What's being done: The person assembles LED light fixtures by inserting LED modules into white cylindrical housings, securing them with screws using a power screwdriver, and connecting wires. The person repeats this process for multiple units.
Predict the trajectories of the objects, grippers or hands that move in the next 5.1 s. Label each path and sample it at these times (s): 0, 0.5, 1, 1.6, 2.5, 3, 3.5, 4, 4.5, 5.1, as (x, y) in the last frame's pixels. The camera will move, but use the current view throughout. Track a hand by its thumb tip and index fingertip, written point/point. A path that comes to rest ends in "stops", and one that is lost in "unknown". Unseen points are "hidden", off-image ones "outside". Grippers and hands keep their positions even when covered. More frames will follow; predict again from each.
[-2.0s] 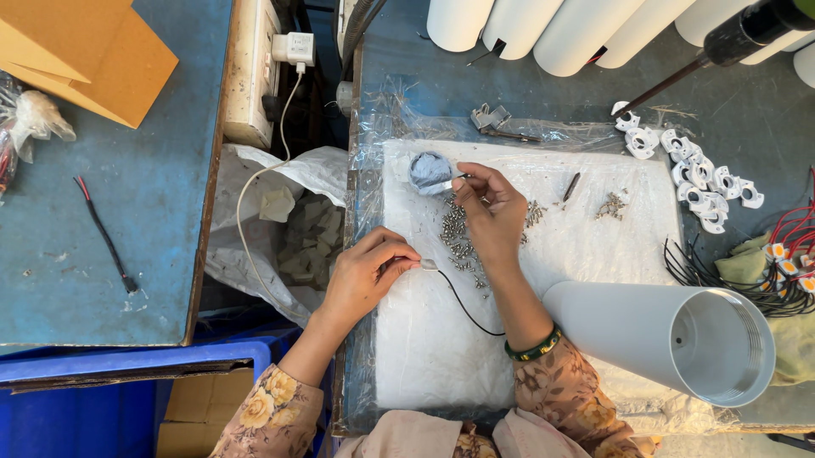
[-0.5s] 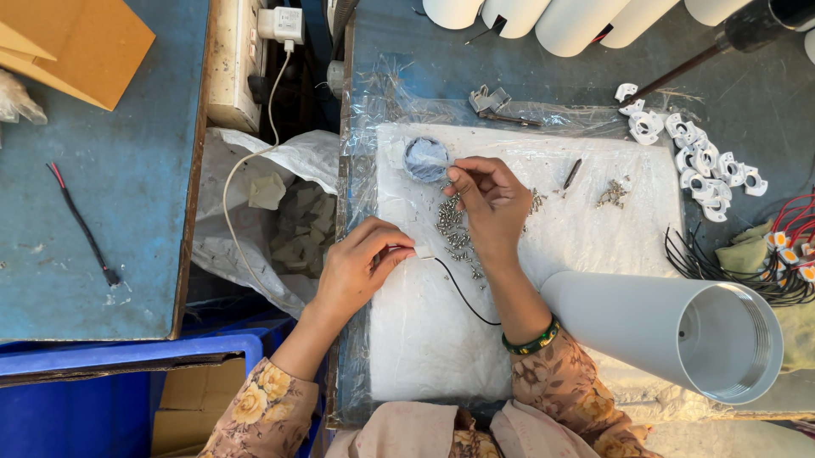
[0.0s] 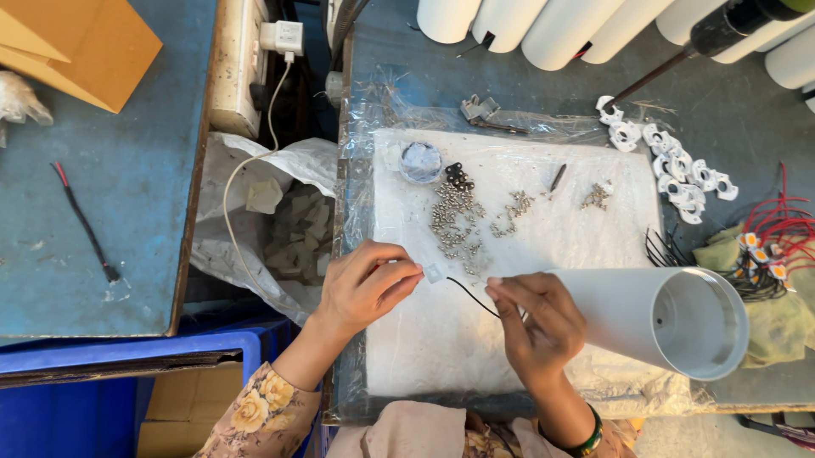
LED chip with red and black wires: (433, 272) (441, 281) (443, 283) (445, 291) (448, 292) (451, 292) (448, 281) (434, 277) (442, 297) (617, 380)
thin paste applicator stick: (454, 228) (471, 293) (469, 294) (473, 299) (476, 299) (487, 298) (454, 225) (429, 172) hidden hidden
left hand: (420, 272)/(412, 266) (430, 281)/(419, 275) (432, 286)/(418, 281) (431, 292)/(421, 292) (427, 295)/(425, 295) (426, 296)/(429, 292) (424, 288)/(424, 287) (419, 278)/(411, 276) (425, 297)/(407, 288) (597, 419)/(593, 400)
right hand: (496, 284)/(501, 276) (484, 301)/(489, 294) (484, 305)/(480, 295) (494, 311)/(480, 300) (495, 315)/(480, 302) (508, 307)/(495, 300) (506, 265)/(507, 262) (444, 177)/(439, 174) (492, 330)/(497, 289) (661, 382)/(645, 376)

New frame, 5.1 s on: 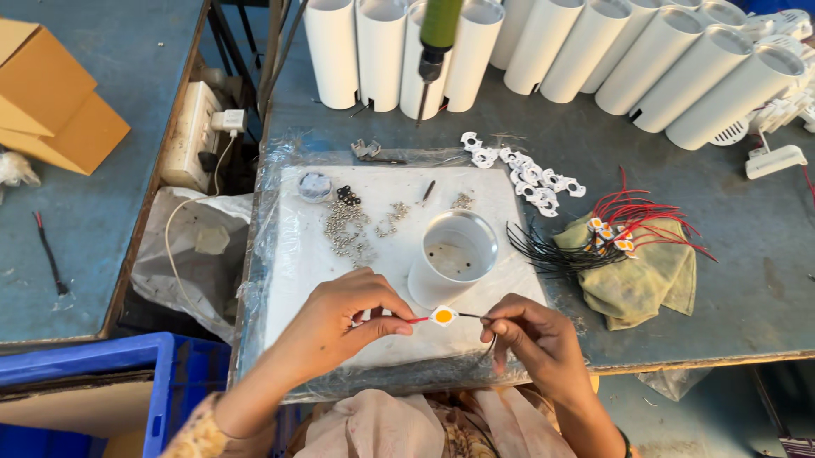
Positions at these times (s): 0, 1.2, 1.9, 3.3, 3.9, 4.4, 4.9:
LED chip with red and black wires: (443, 316) (475, 284) (485, 294) (483, 287) (475, 270) (477, 201) (477, 227)
left hand: (403, 331)/(405, 320) (444, 302)/(446, 295) (455, 304)/(452, 300) (454, 300)/(456, 290) (425, 277)/(433, 255) (451, 208)/(447, 198) (440, 227)/(433, 212)
right hand: (497, 324)/(487, 323) (495, 303)/(485, 287) (523, 316)/(486, 296) (553, 301)/(570, 302) (578, 286)/(569, 269) (528, 242)/(538, 231) (529, 258)/(540, 242)

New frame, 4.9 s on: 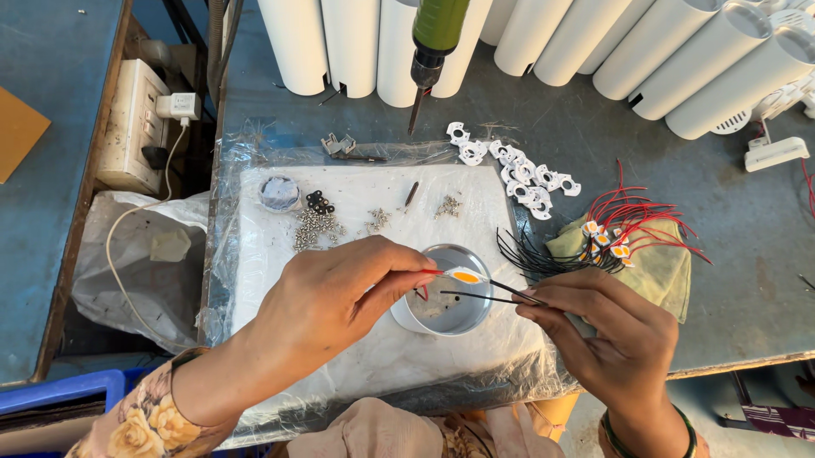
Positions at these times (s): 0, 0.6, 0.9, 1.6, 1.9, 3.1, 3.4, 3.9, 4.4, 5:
LED chip with red and black wires: (466, 276) (463, 271) (463, 268) (408, 287) (407, 289) (428, 257) (431, 259) (448, 279) (434, 284) (456, 283)
left hand: (421, 283)/(414, 265) (419, 275)/(410, 260) (420, 273)/(414, 257) (403, 293)/(411, 274) (401, 293)/(411, 275) (412, 301)/(409, 259) (436, 280)/(428, 244) (446, 304)/(443, 277) (435, 308)/(444, 280) (451, 310)/(466, 282)
right hand: (526, 305)/(539, 290) (531, 302)/(543, 289) (531, 300)/(543, 290) (528, 319)/(486, 287) (521, 324)/(476, 290) (464, 305)/(473, 295) (462, 310)/(476, 301) (487, 316)/(498, 286) (473, 281)/(471, 269) (484, 298)/(489, 274)

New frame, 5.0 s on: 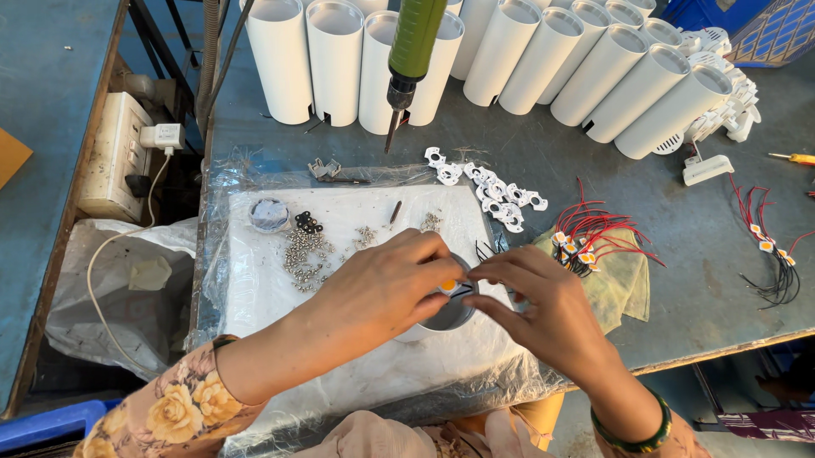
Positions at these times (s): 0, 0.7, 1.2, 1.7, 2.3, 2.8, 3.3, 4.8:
white cylindrical lamp housing: (437, 300) (437, 300) (437, 300) (437, 300) (437, 300) (465, 350) (496, 375) (490, 366)
left hand: (444, 307)/(456, 281) (452, 297)/(459, 276) (422, 295)/(450, 266) (428, 293)/(447, 269) (427, 308)/(449, 288) (461, 383)/(475, 358) (487, 408)/(501, 369) (499, 395)/(504, 373)
right hand: (473, 297)/(475, 274) (481, 287)/(480, 272) (475, 290)/(476, 273) (465, 284)/(473, 273) (435, 365)/(472, 259) (439, 399)/(448, 329) (467, 404)/(488, 320) (469, 393)/(491, 327)

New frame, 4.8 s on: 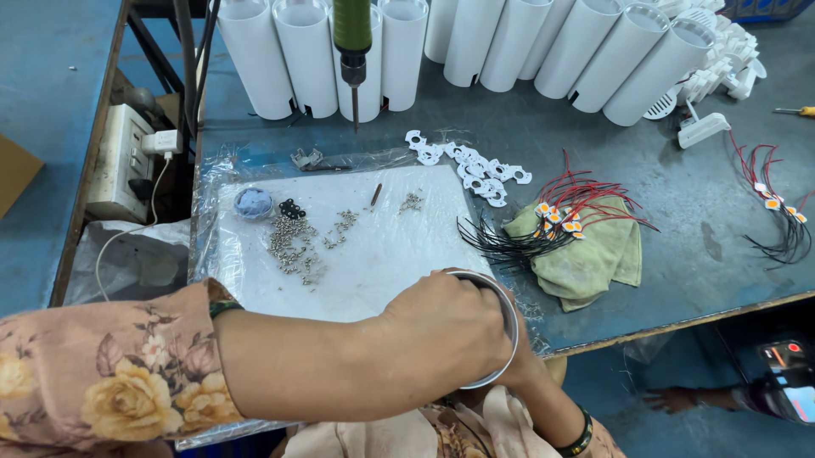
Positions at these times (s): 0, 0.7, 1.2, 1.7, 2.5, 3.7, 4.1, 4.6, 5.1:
white cylindrical lamp housing: (463, 328) (470, 323) (455, 332) (454, 325) (445, 323) (443, 316) (437, 300) (430, 293) (430, 293)
left hand: (461, 349)/(468, 328) (448, 351)/(450, 334) (413, 415)/(426, 340) (411, 387)/(437, 338) (409, 342)/(415, 334) (405, 359)/(436, 330) (326, 297)/(312, 292) (437, 170)/(432, 144) (445, 172)/(447, 145)
right hand: (448, 358)/(465, 293) (445, 356)/(455, 291) (444, 372)/(460, 281) (439, 370)/(444, 279) (431, 368)/(435, 285) (424, 363)/(433, 284) (420, 355)/(432, 281) (447, 345)/(470, 282) (468, 320)/(475, 275)

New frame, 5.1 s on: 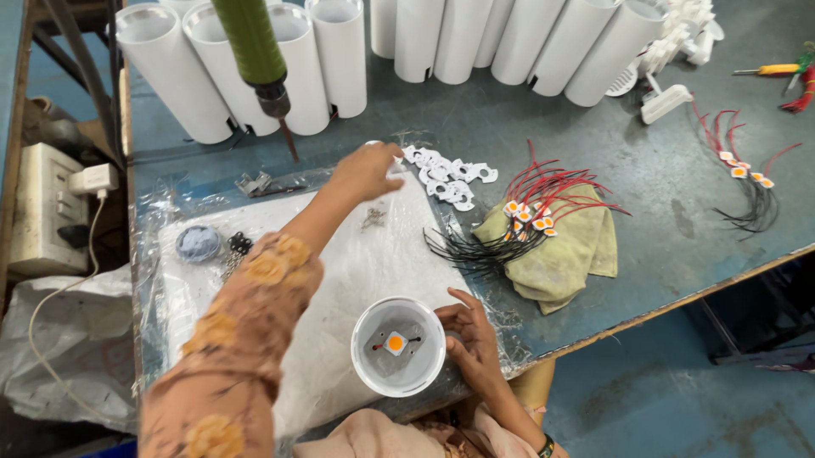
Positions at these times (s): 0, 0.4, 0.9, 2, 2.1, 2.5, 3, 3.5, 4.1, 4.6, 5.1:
white plastic LED holder ring: (392, 165) (374, 277) (369, 273) (369, 273) (369, 273) (369, 273) (369, 273) (369, 273) (384, 276) (400, 362) (397, 357)
left hand: (406, 183)/(405, 153) (386, 272)/(394, 242) (495, 267)/(511, 235) (508, 251)/(523, 248) (499, 294)/(525, 266) (507, 276)/(505, 277) (367, 216)/(369, 205) (355, 259)/(343, 241) (374, 285)/(392, 259) (387, 388)/(402, 338) (381, 362)/(405, 333)
right hand: (446, 342)/(450, 290) (436, 339)/(444, 299) (536, 275)/(554, 252) (533, 270)/(553, 252) (533, 269)/(551, 252) (533, 267)/(548, 253) (548, 272)/(553, 258) (551, 268)/(562, 256) (552, 267)/(564, 254) (545, 272)/(558, 260) (544, 274)/(555, 262)

